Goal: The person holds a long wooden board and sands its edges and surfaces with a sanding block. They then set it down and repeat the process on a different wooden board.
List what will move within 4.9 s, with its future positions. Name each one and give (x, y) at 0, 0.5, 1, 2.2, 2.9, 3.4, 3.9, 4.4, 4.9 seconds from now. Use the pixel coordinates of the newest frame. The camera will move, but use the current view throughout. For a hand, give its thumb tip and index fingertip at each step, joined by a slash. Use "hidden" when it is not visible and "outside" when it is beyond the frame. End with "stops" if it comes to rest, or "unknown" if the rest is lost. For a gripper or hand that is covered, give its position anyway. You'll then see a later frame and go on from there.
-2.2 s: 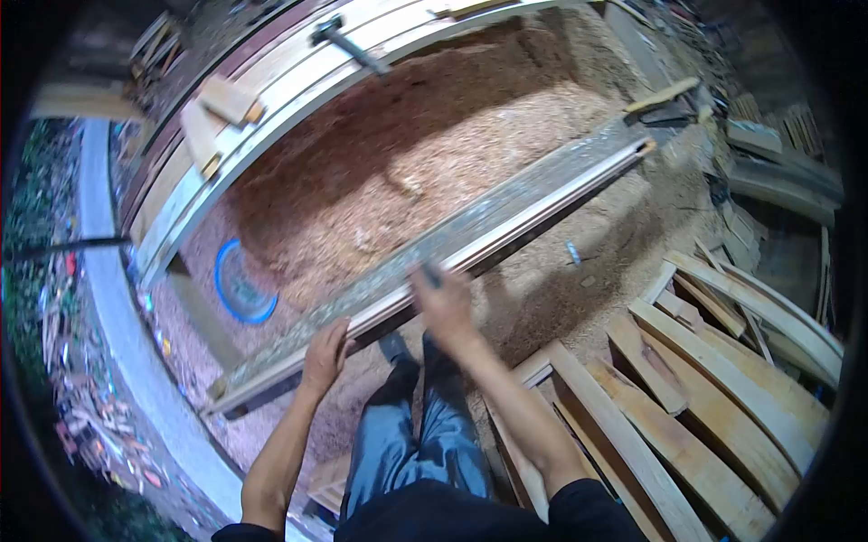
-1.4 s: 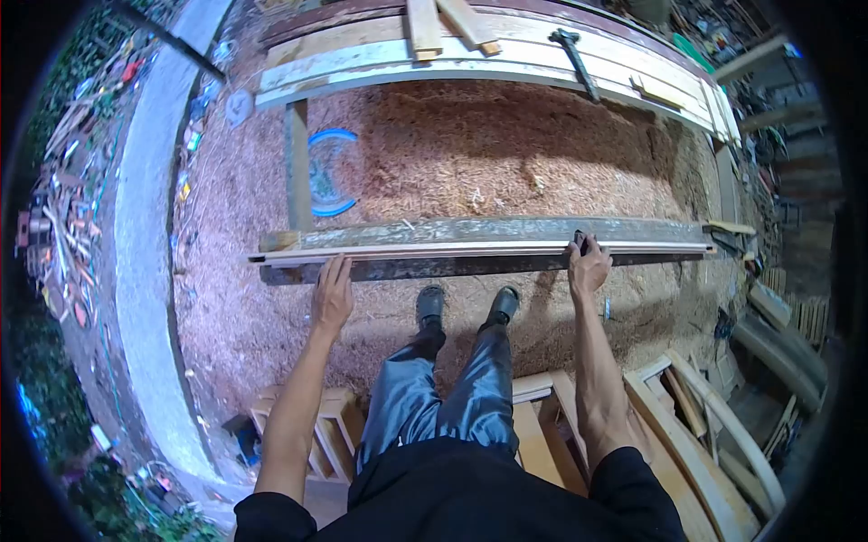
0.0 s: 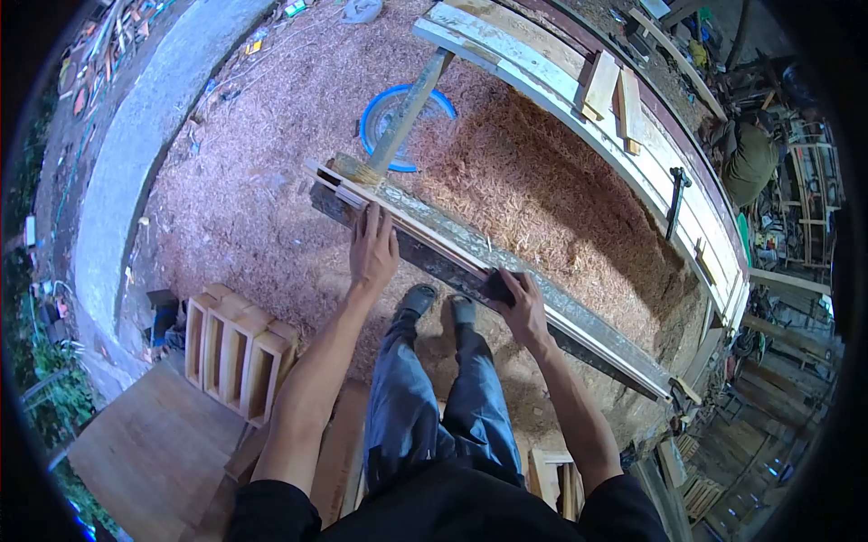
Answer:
dark sanding block: (499, 286) (474, 256) (444, 246) (416, 222) (593, 334) (626, 361) (624, 364) (600, 351) (628, 372)
long grooved wooden board: (505, 280) (505, 281) (473, 274) (450, 248) (544, 313) (581, 336) (581, 335) (586, 337) (616, 359)
left hand: (391, 232)/(385, 207) (409, 250)/(398, 216) (378, 244)/(373, 205) (335, 221)/(327, 184) (491, 311)/(500, 281) (524, 325)/(543, 300) (541, 313)/(547, 304) (556, 325)/(563, 318) (605, 358)/(610, 352)
right hand: (495, 303)/(502, 267) (471, 274)/(468, 245) (447, 265)/(433, 240) (422, 240)/(407, 214) (582, 341)/(600, 324) (618, 366)/(629, 357) (618, 367)/(628, 359) (588, 359)/(606, 343) (617, 380)/(636, 368)

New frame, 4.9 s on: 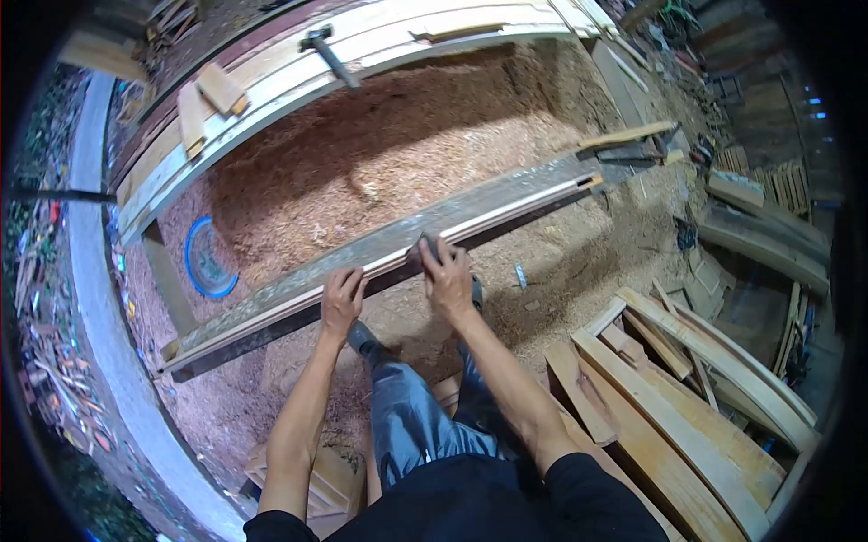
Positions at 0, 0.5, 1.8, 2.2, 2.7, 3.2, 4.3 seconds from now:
dark sanding block: (426, 251) (532, 206) (437, 243) (318, 299) (258, 320) (290, 305) (193, 350)
long grooved wooden board: (387, 263) (456, 235) (377, 266) (311, 298) (277, 314) (278, 313) (207, 344)
left hand: (364, 281)/(361, 270) (492, 226)/(491, 215) (358, 288)/(366, 272) (255, 339)/(255, 324) (241, 345)/(233, 336) (243, 347)/(234, 334) (191, 382)/(176, 363)
right hand: (432, 269)/(424, 240) (531, 217)/(532, 192) (427, 257)/(437, 230) (334, 310)/(308, 289) (265, 321)/(256, 303) (296, 310)/(283, 297) (197, 358)/(193, 350)

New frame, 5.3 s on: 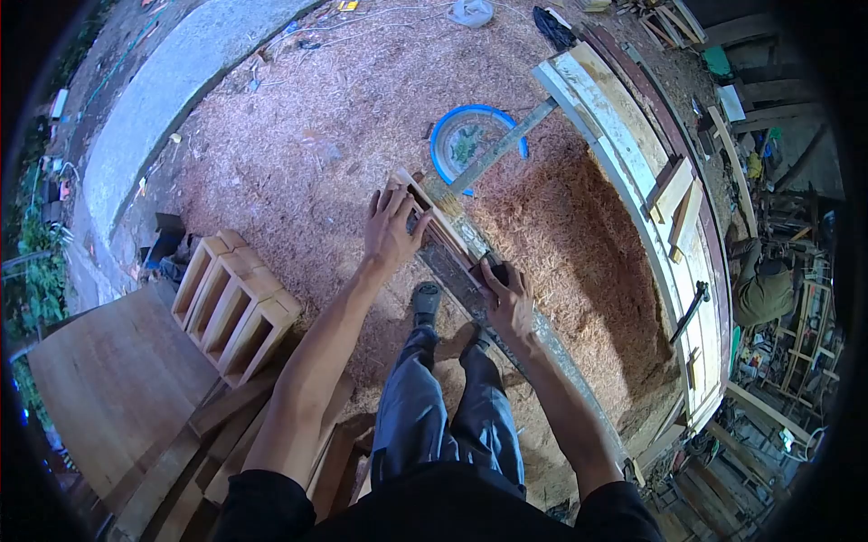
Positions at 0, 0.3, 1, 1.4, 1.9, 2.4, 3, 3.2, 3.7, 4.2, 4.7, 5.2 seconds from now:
dark sanding block: (494, 272) (460, 229) (480, 262) (580, 385) (610, 451) (605, 450) (613, 460) (622, 473) (621, 475) (620, 469) (594, 423) (583, 411)
long grooved wooden board: (515, 322) (518, 328) (531, 339) (553, 368) (579, 412) (589, 425) (596, 434) (605, 447) (613, 456) (603, 440) (582, 414) (564, 387)
left hand: (422, 215)/(412, 198) (400, 212)/(407, 198) (414, 231)/(416, 195) (501, 343)/(526, 323) (550, 411)/(574, 394) (565, 429)/(591, 421) (579, 445)/(601, 439) (595, 457)/(611, 455) (611, 462)/(614, 459) (598, 447)/(605, 444) (574, 411)/(581, 406) (529, 355)/(538, 349)
right hand: (493, 289)/(484, 258) (457, 244)/(449, 213) (472, 282)/(472, 250) (568, 391)/(583, 378) (602, 451)/(617, 448) (596, 449)/(613, 445) (605, 459)/(620, 455) (617, 472)/(628, 469) (615, 474)/(628, 471) (613, 467)/(627, 465) (583, 422)/(607, 418) (571, 415)/(592, 403)

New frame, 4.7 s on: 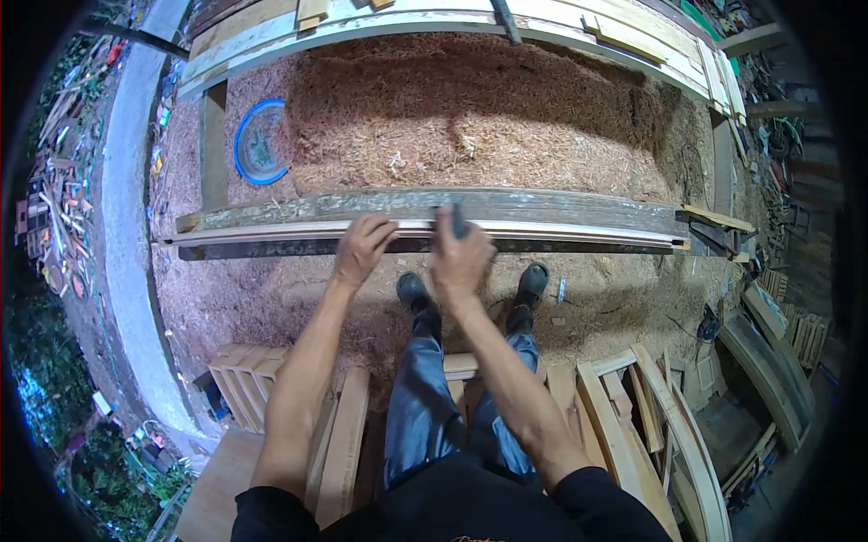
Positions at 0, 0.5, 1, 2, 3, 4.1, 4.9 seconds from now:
dark sanding block: (452, 222) (414, 225) (401, 227) (379, 212) (242, 222) (453, 219) (637, 290)
long grooved wooden board: (418, 229) (376, 224) (373, 220) (392, 234) (319, 230) (380, 222) (460, 213)
left hand: (396, 236)/(394, 224) (268, 244)/(267, 233) (248, 252)/(227, 235) (337, 224)/(335, 225) (182, 237)/(174, 240) (310, 251)/(319, 232) (446, 285)/(442, 269)
right hand: (443, 235)/(447, 200) (417, 241)/(402, 208) (409, 242)/(385, 225) (382, 226)/(364, 206) (248, 234)/(236, 224) (445, 245)/(440, 204) (649, 288)/(631, 280)

